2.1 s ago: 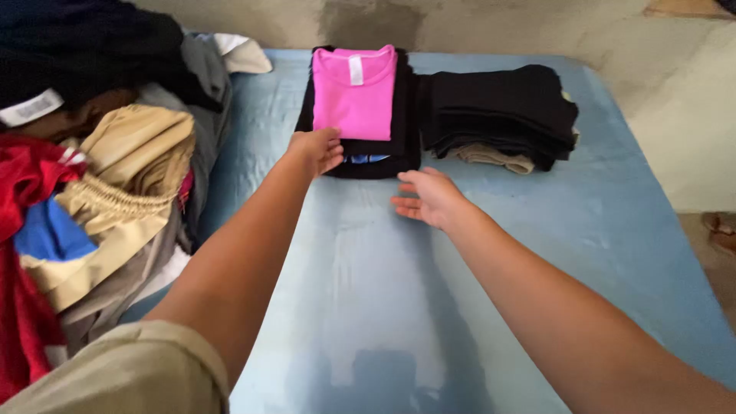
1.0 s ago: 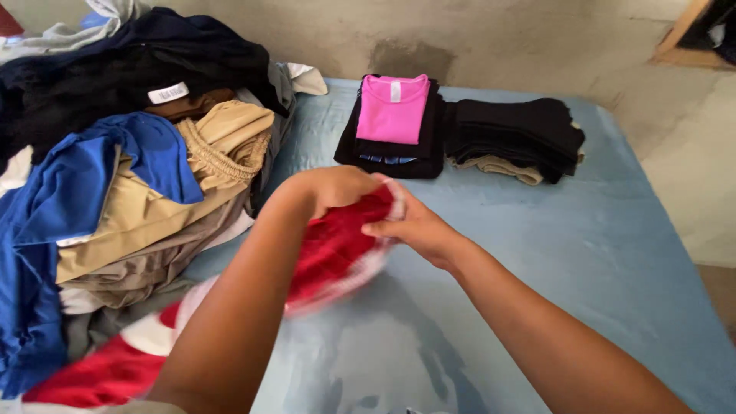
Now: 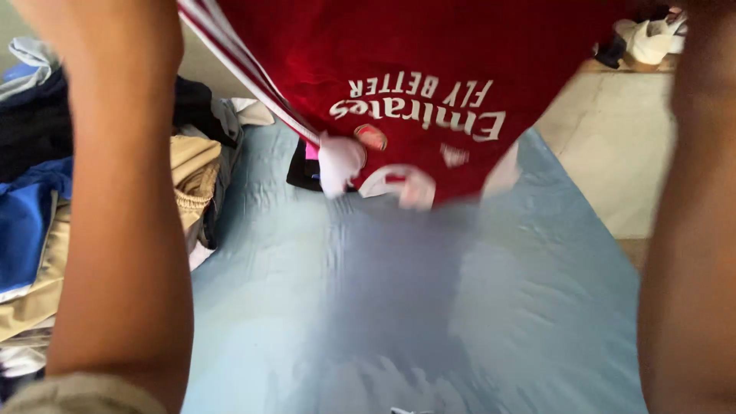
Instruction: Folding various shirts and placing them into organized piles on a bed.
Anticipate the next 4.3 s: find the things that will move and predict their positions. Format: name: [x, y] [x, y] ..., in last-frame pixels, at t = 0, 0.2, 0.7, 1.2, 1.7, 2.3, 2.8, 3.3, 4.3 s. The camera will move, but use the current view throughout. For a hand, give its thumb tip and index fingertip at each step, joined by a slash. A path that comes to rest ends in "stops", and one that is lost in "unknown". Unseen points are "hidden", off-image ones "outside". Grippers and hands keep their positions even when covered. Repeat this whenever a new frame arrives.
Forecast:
red and white football jersey: [403, 63] [407, 163] [410, 257] [421, 264] [435, 267] [432, 263] [430, 259] [415, 276] [403, 287]
left hand: [194, 48]/[185, 26] [206, 178]/[210, 163] [347, 325]/[349, 289] [395, 286]/[393, 292] [379, 284]/[371, 287] [334, 231]/[296, 202] [307, 198]/[306, 192] [239, 248]/[249, 239] [222, 352]/[223, 342]
right hand: [666, 22]/[621, 32] [580, 223]/[574, 227] [445, 331]/[442, 302] [414, 321]/[418, 297] [517, 246]/[471, 238] [493, 262]/[472, 262] [490, 295]/[467, 275] [508, 334]/[495, 306] [550, 373]/[549, 363]

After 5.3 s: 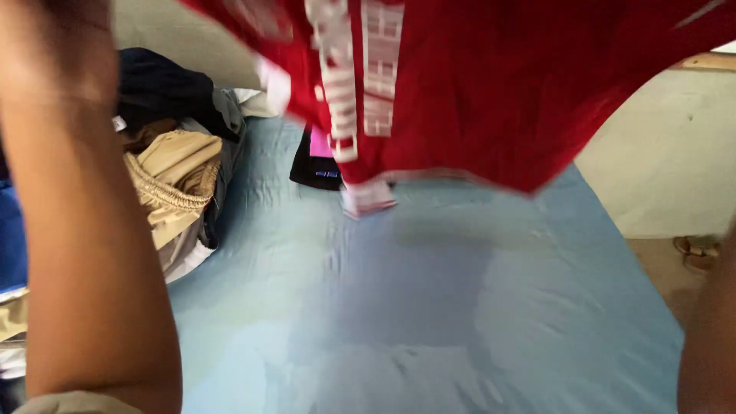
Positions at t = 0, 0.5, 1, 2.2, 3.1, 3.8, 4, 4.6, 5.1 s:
red and white football jersey: [443, 75] [427, 288] [415, 271] [428, 239] [393, 129] [424, 284] [427, 285] [421, 271] [413, 277]
left hand: outside [188, 330]/[202, 329] [281, 253]/[279, 251] [233, 208]/[241, 215] [139, 240]/[156, 219] [264, 366]/[265, 289] [272, 348]/[301, 317] [283, 276]/[269, 287] [233, 288]/[242, 287]

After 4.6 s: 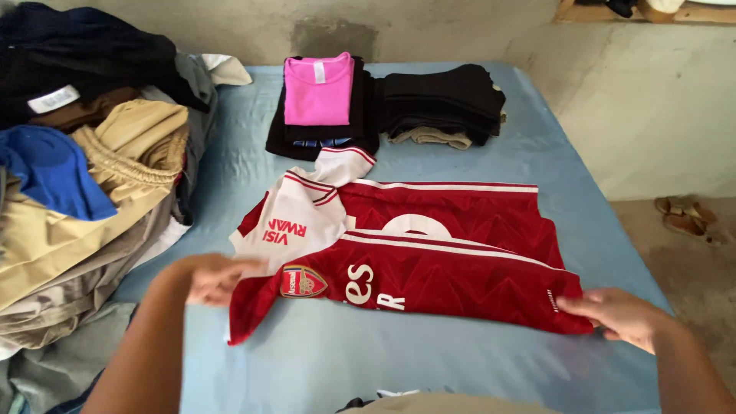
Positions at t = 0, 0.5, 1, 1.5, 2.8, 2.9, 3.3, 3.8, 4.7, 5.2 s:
red and white football jersey: [408, 251] [400, 256] [411, 270] [402, 260] [409, 254] [409, 254] [420, 252] [414, 239] [397, 244] [401, 255]
left hand: [263, 262]/[251, 273] [210, 276]/[220, 275] [237, 249]/[218, 236] [241, 213]/[228, 211] [282, 226]/[264, 208] [280, 208]/[271, 196] [313, 171]/[299, 155] [289, 149]/[271, 121] [235, 261]/[226, 262] [278, 227]/[284, 214]
right hand: [561, 294]/[573, 298] [583, 306]/[574, 301] [581, 295]/[606, 272] [550, 239]/[562, 229] [565, 263]/[564, 251] [560, 241]/[562, 239] [528, 192]/[541, 177] [517, 176]/[531, 145] [561, 289]/[568, 274] [376, 230]/[368, 213]

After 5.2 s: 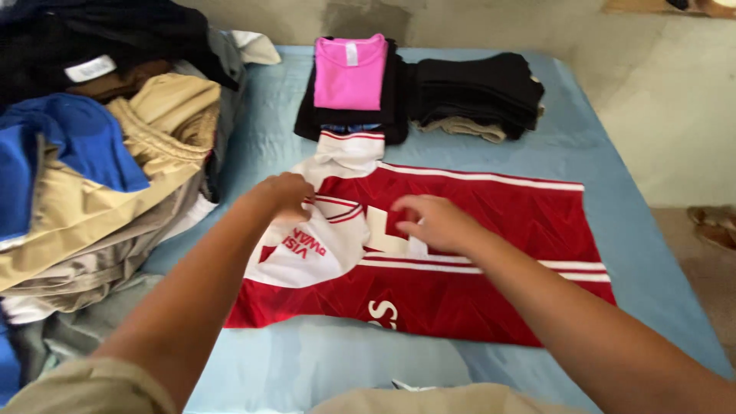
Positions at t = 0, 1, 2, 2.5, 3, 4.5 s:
left hand: [305, 217]/[310, 204] [325, 222]/[304, 226] [251, 311]/[281, 274] [372, 317]/[353, 264] [324, 271]/[313, 231] [312, 210]/[311, 190]
right hand: [405, 227]/[397, 209] [369, 202]/[375, 196] [386, 321]/[356, 293] [513, 296]/[534, 257] [487, 283]/[507, 244] [373, 219]/[371, 202]

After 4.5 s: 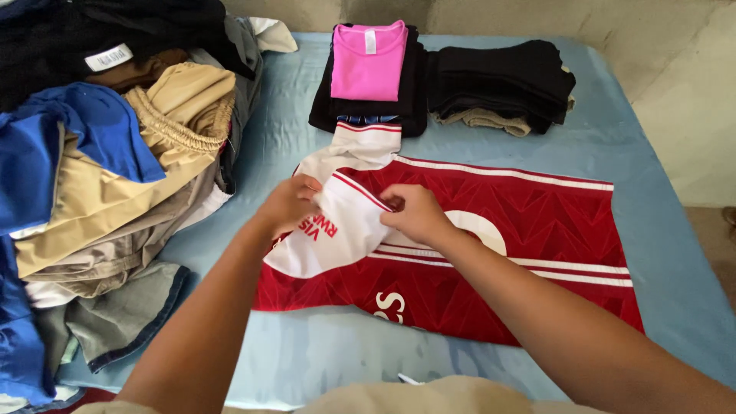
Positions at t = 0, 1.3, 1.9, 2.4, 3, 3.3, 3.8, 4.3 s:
red and white football jersey: [437, 253] [435, 256] [435, 249] [435, 249] [442, 248] [438, 239] [436, 273] [432, 286]
left hand: [319, 215]/[318, 193] [352, 280]/[332, 242] [417, 314]/[394, 251] [408, 268]/[396, 235] [347, 138]/[330, 133] [339, 113]/[336, 113] [279, 275]/[293, 267] [300, 266]/[304, 267]
right hand: [381, 225]/[379, 208] [366, 309]/[373, 254] [488, 286]/[519, 245] [575, 275]/[608, 249] [552, 181]/[540, 154] [561, 194]/[559, 183] [623, 312]/[620, 300] [513, 313]/[512, 285]

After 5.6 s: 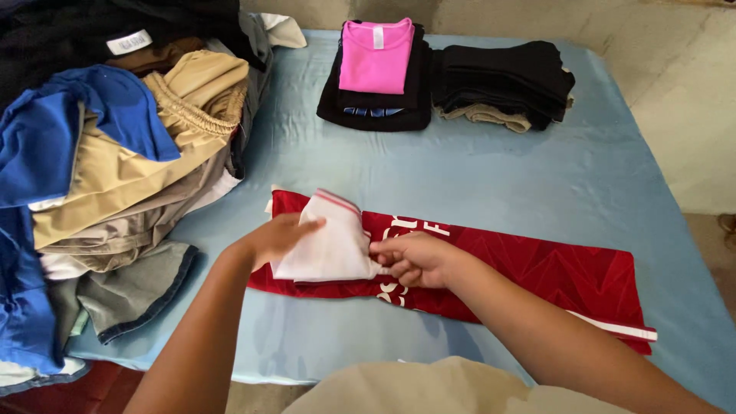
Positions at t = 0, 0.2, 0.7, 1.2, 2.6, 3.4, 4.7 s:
red and white football jersey: [443, 270] [443, 267] [446, 272] [443, 271] [436, 264] [429, 265] [431, 268]
left hand: [320, 222]/[319, 232] [312, 271]/[297, 264] [301, 262]/[288, 275] [289, 218]/[300, 217] [420, 252]/[399, 206] [365, 253]/[348, 219] [383, 246]/[356, 212]
right hand: [375, 241]/[379, 254] [366, 249]/[374, 264] [368, 257]/[382, 257] [364, 231]/[370, 241] [457, 261]/[464, 227] [623, 301]/[645, 306] [609, 303]/[627, 306]

